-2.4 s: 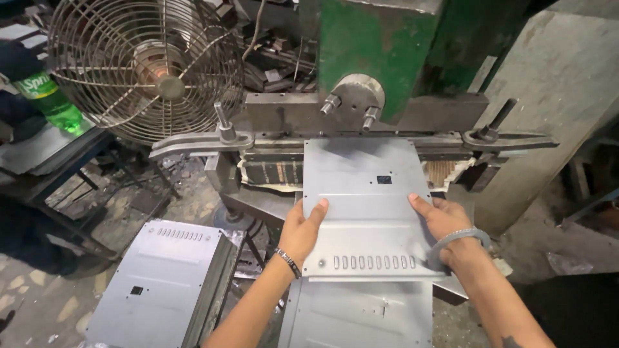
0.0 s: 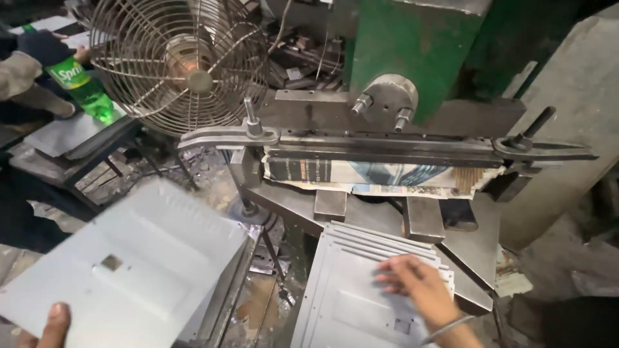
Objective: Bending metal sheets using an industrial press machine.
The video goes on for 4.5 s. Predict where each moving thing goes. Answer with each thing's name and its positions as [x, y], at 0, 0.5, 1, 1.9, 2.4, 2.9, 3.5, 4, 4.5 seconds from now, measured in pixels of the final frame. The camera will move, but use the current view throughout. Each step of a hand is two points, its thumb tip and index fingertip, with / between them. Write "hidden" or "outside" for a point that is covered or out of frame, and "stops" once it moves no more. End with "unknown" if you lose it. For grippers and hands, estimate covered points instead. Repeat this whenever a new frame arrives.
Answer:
grey vented metal sheet: hidden [352, 277] [396, 206] [399, 209] [398, 218] [370, 275] [398, 207] [398, 206] [392, 208]
right hand: [396, 259]/[382, 264] [400, 264]/[390, 254] [438, 195]/[428, 201] [436, 194]/[427, 196] [435, 193]/[449, 176] [392, 249]/[392, 253] [443, 192]/[433, 197] [442, 193]/[432, 197] [439, 209]/[432, 215]

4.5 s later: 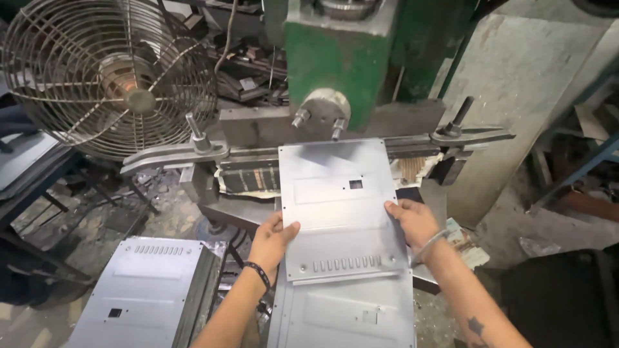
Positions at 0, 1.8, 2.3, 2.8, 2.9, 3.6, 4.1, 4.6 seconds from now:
grey vented metal sheet: [341, 209] [342, 317] stops
grey vented metal sheet: [138, 300] [143, 330] [330, 223] [343, 211] [343, 212] [340, 207] [308, 302] [342, 208]
left hand: [295, 221]/[297, 215] outside [280, 231]/[293, 231] [293, 215]/[306, 216] [293, 215]/[305, 215] [306, 227]/[310, 216] [279, 250]/[276, 212] [292, 194]/[288, 193]
right hand: [388, 202]/[384, 209] [387, 257]/[378, 262] [374, 209]/[371, 211] [380, 193]/[390, 194] [379, 194]/[381, 196] [382, 183]/[404, 171] [328, 271]/[340, 260] [385, 187]/[377, 191]

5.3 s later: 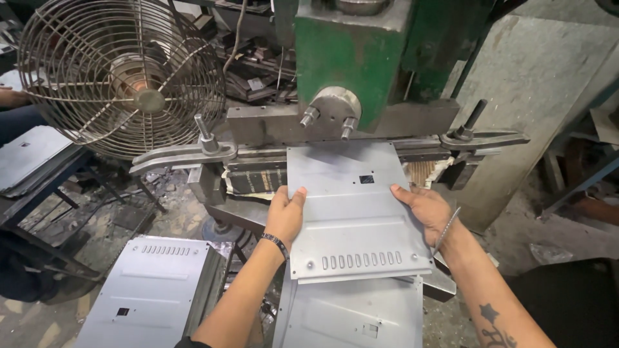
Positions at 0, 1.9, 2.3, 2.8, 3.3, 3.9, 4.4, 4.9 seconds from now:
grey vented metal sheet: [354, 210] [352, 321] stops
grey vented metal sheet: [143, 299] [242, 271] [348, 229] [354, 210] [357, 214] [325, 291] [353, 212] [355, 206]
right hand: [394, 188]/[388, 194] [328, 264]/[318, 257] [396, 208]/[391, 204] [397, 190]/[394, 190] [397, 192]/[392, 191] [335, 263]/[333, 229] [395, 185]/[393, 193] [394, 180]/[394, 188]

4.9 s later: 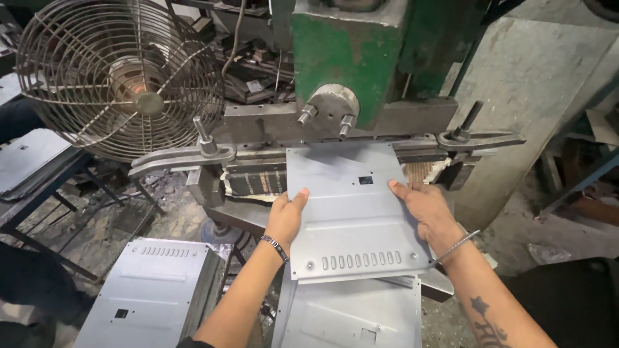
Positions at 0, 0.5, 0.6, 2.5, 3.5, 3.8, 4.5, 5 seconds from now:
grey vented metal sheet: [354, 210] [352, 211] [349, 214] [350, 328] stops
grey vented metal sheet: [143, 300] [143, 300] [143, 300] [295, 305] [352, 214] [353, 214] [348, 220] [294, 314]
left hand: [305, 190]/[311, 190] [303, 191]/[310, 192] [302, 197]/[305, 197] [223, 329]/[228, 314] [300, 187]/[307, 191] [300, 187]/[307, 190] [309, 239]/[312, 237] [266, 278]/[276, 249]
right hand: [393, 182]/[393, 191] [391, 183]/[392, 193] [391, 189]/[390, 195] [342, 286]/[330, 272] [390, 191]/[388, 194] [390, 191]/[395, 191] [391, 207]/[390, 206] [331, 302]/[345, 292]

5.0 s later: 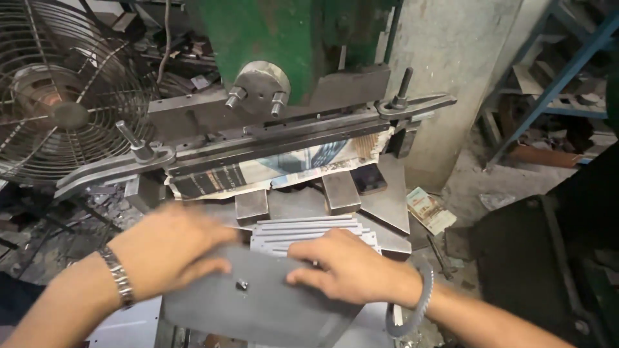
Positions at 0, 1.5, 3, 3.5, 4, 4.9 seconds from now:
grey vented metal sheet: [259, 300] [308, 197] [318, 297] stops
grey vented metal sheet: [126, 327] [126, 327] hidden hidden [162, 299] [310, 199]
left hand: [226, 271]/[234, 241] [255, 198]/[261, 199] unknown
right hand: [294, 282]/[308, 270] [354, 181]/[349, 186] unknown

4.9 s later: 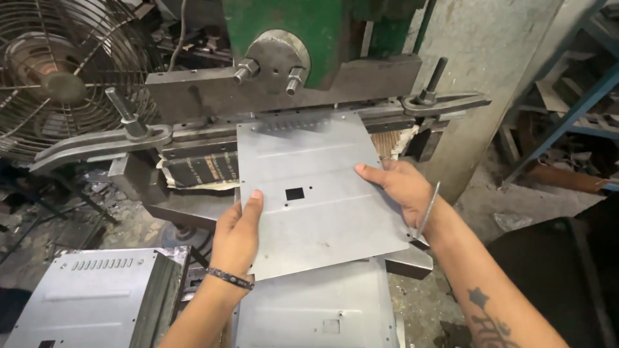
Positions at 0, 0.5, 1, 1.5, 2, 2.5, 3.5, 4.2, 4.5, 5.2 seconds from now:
grey vented metal sheet: [317, 191] [318, 193] [306, 199] [294, 254] [313, 190] [314, 190] [295, 335] stops
left hand: [256, 195]/[272, 197] [255, 195]/[271, 197] [268, 242]/[272, 225] [218, 204]/[191, 169] [246, 178]/[253, 188] [246, 180]/[256, 191] [84, 217]/[84, 222] outside outside unknown
right hand: [359, 170]/[355, 178] [358, 168]/[355, 172] [346, 167]/[369, 124] [330, 209]/[338, 208] [361, 161]/[366, 163] [362, 161]/[366, 164] [412, 209]/[409, 210] [374, 263]/[366, 268] [352, 305]/[349, 310] [350, 307]/[345, 309]

